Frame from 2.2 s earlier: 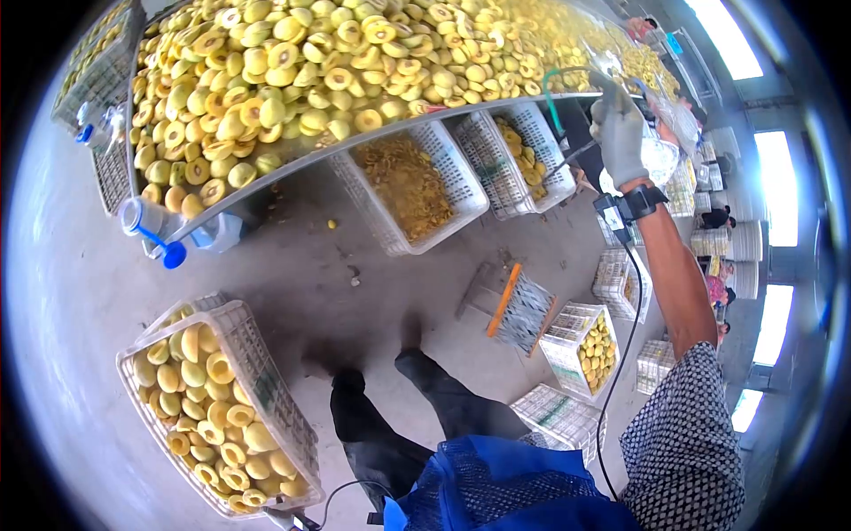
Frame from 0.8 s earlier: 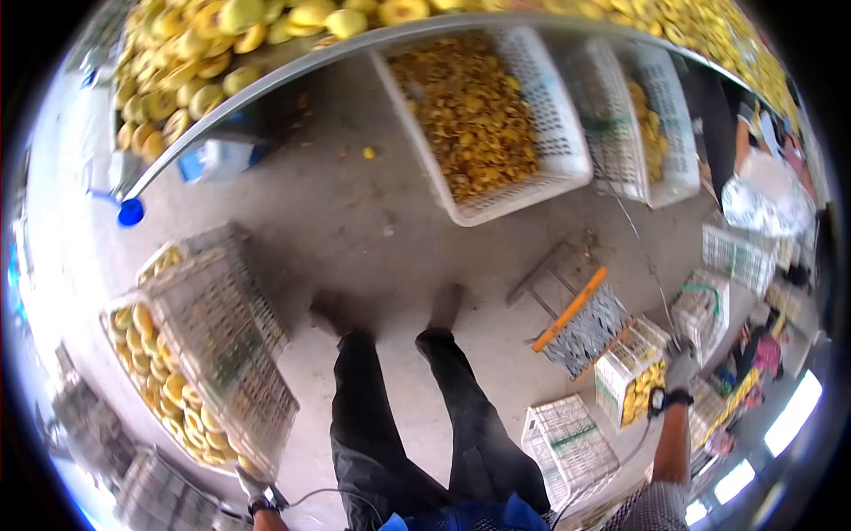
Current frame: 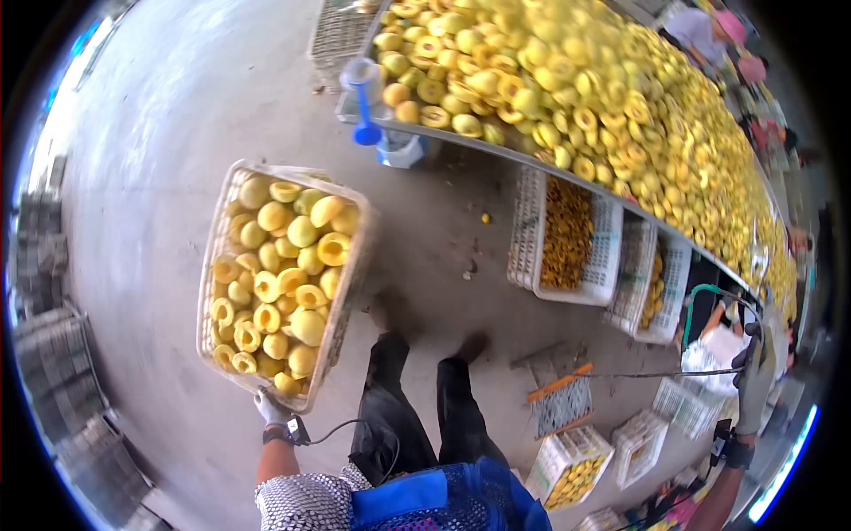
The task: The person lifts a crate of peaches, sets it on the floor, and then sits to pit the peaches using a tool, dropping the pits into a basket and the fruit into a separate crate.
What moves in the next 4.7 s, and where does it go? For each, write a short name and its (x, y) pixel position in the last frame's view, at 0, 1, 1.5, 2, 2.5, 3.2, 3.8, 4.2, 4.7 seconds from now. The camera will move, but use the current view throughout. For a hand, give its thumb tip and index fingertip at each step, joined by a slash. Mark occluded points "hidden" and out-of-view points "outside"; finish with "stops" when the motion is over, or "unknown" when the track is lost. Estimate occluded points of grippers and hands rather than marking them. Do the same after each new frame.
white crate full of peach halves: (282, 285) (278, 286) (271, 284) (277, 284) (278, 271) (286, 297) (286, 312) (304, 277) (295, 276)
metal hook rod with green handle: (638, 374) (578, 318) (461, 240) (437, 182) (437, 182) (437, 182) (459, 199) (475, 272) (467, 284)
left hand: (257, 384)/(261, 383) (264, 383)/(270, 376) (261, 384)/(275, 378) (259, 385)/(269, 378) (236, 378)/(240, 373) (229, 383)/(235, 375) (228, 398)/(234, 391) (232, 376)/(240, 372) (232, 375)/(242, 373)
right hand: (758, 340)/(752, 329) (645, 389)/(646, 377) (472, 303)/(467, 299) (399, 265)/(392, 269) (306, 182)/(314, 178) (475, 197)/(481, 194) (500, 228)/(500, 229) (578, 338)/(577, 340) (601, 325)/(605, 329)

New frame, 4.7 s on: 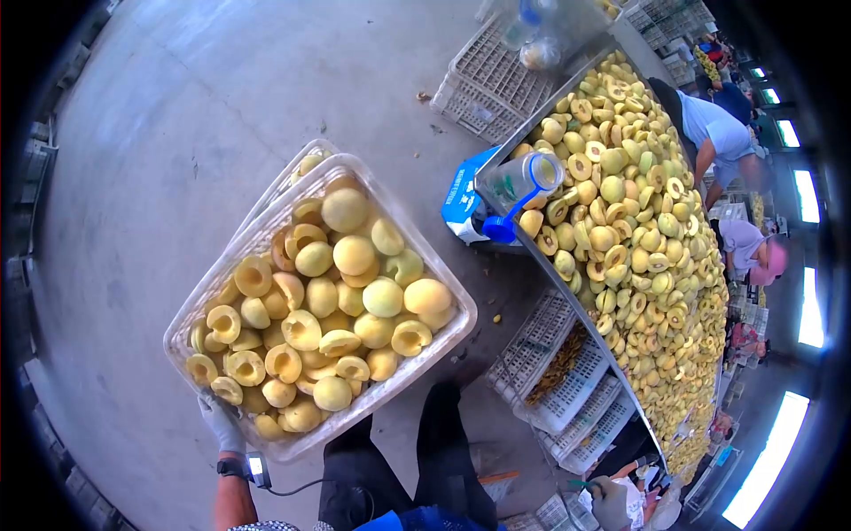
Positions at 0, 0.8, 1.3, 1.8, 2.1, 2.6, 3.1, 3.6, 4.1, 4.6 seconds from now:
white crate full of peach halves: (319, 308) (312, 309) (316, 309) (313, 307) (308, 314) (303, 316) (294, 320) (300, 319) (317, 305) (311, 324)
metal hook rod with green handle: (539, 445) (523, 363) (498, 331) (472, 242) (470, 244) (468, 252) (470, 258) (432, 174) (388, 80) (388, 80)
left hand: (202, 389)/(212, 387) (201, 388)/(211, 387) (202, 391)/(209, 386) (200, 389)/(206, 381) (199, 393)/(201, 384) (198, 395)/(199, 385) (193, 400)/(194, 391) (194, 403)/(194, 392) (200, 389)/(207, 381) (206, 390)/(216, 393)
right hand: (593, 488)/(593, 490) (556, 401)/(554, 402) (543, 424)/(535, 428) (515, 351)/(510, 351) (501, 318)/(493, 322) (478, 307)/(474, 308) (506, 305)/(503, 303) (464, 216)/(465, 210) (450, 247)/(443, 235) (408, 240)/(410, 235)

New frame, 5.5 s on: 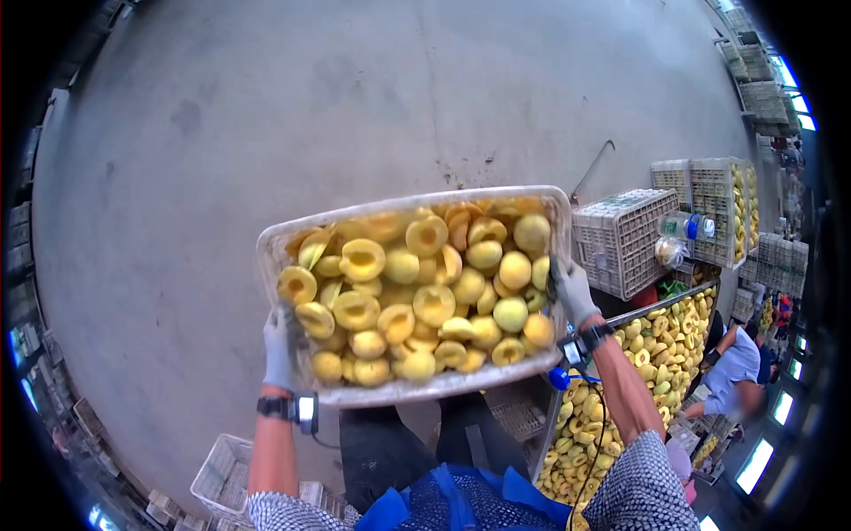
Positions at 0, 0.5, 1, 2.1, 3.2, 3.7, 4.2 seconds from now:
white crate full of peach halves: (416, 295) (422, 281) (422, 283) (458, 248) stops
left hand: (279, 302)/(296, 303) (280, 284)/(283, 292) (281, 282)/(284, 290) (289, 278)/(277, 298) (482, 440)/(484, 435) (485, 377)/(485, 374) (445, 444)/(445, 440)
right hand: (553, 261)/(547, 268) (557, 246)/(558, 256) (558, 243)/(556, 256) (438, 493)/(434, 492) (455, 488)/(449, 484) (420, 467)/(418, 462) (339, 476)/(334, 468)

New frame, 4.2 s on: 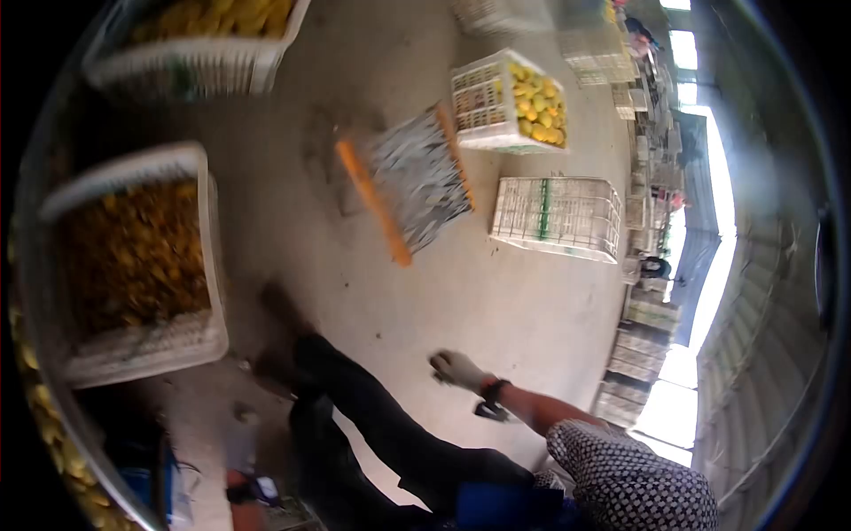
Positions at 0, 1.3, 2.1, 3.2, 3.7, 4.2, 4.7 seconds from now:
empty white plastic crate: (556, 218) (579, 225) (353, 488) (237, 472) stops
orange folding stool with woven seat: (410, 183) (410, 183) (410, 183) (402, 181) (398, 225) (396, 265) (361, 290)
left hand: (249, 412)/(246, 407) (507, 377)/(491, 376) (472, 522)/(462, 523) (402, 478)/(395, 474) unknown
right hand: (431, 359)/(429, 363) (625, 237)/(620, 230) outside (434, 241)/(424, 230) (356, 171)/(344, 165) (348, 153)/(343, 151) (314, 156)/(312, 153)

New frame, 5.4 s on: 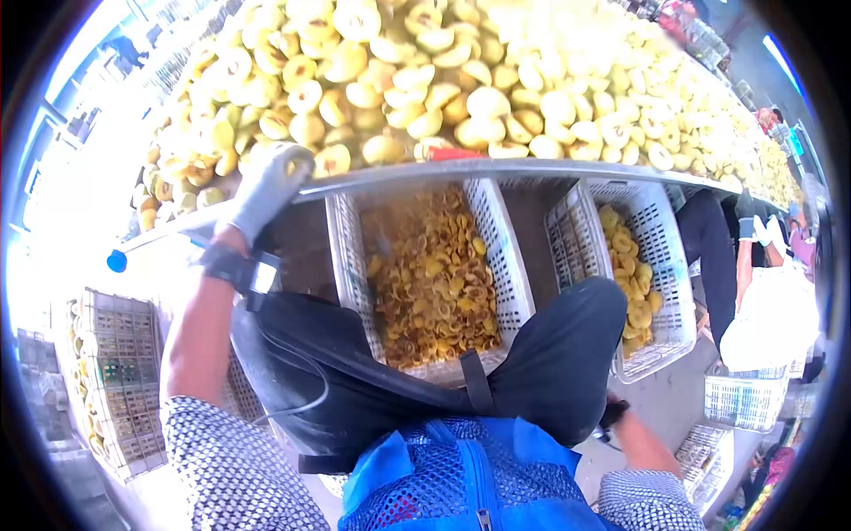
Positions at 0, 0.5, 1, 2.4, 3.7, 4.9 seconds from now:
red-handled pitting tool: (455, 154) (452, 154) (504, 101) (424, 293) (424, 304) (387, 276)
yellow peach half: hidden hidden (401, 67) (404, 262) hidden hidden
left hand: (305, 163)/(302, 155) (378, 102)/(374, 79) (413, 83)/(411, 75) (380, 235)/(405, 240) (169, 360)/(173, 367) (311, 218)/(359, 223)
right hand: (572, 369)/(567, 366) (474, 151)/(470, 132) (478, 98)/(484, 94) (410, 294)/(411, 297) (421, 287)/(406, 317) (364, 285)/(370, 279)

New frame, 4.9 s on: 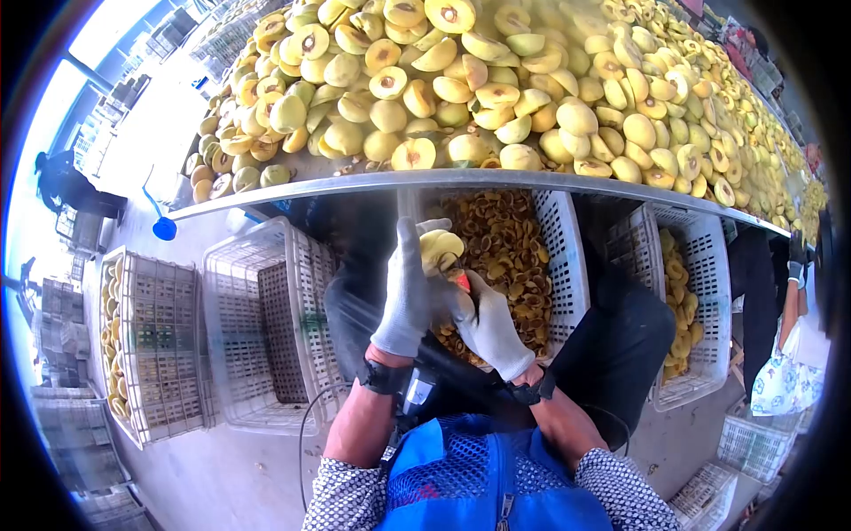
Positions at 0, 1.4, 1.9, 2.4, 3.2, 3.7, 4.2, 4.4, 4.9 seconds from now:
red-handled pitting tool: (461, 280) (470, 283) (498, 265) (486, 278) (468, 289) (466, 319) (465, 337) (464, 340) (507, 304)
yellow peach half: (440, 251) (458, 258) (474, 256) (440, 260) (461, 261) (482, 287) (468, 286) (486, 310) hidden
left hand: (401, 218)/(445, 226) (440, 238)/(449, 236) (464, 236)/(469, 241) (410, 238)/(439, 234) (449, 242)/(465, 246) (490, 266)/(495, 280) (497, 286)/(496, 289) (493, 284)/(503, 301) (293, 250)/(284, 235)
right hand: (446, 291)/(450, 284) (458, 287)/(450, 293) (478, 268)/(482, 255) (467, 287)/(466, 284) (456, 292)/(450, 303) (479, 301)/(456, 339) (476, 315)/(452, 351) (477, 318)/(454, 361) (520, 286)/(490, 316)

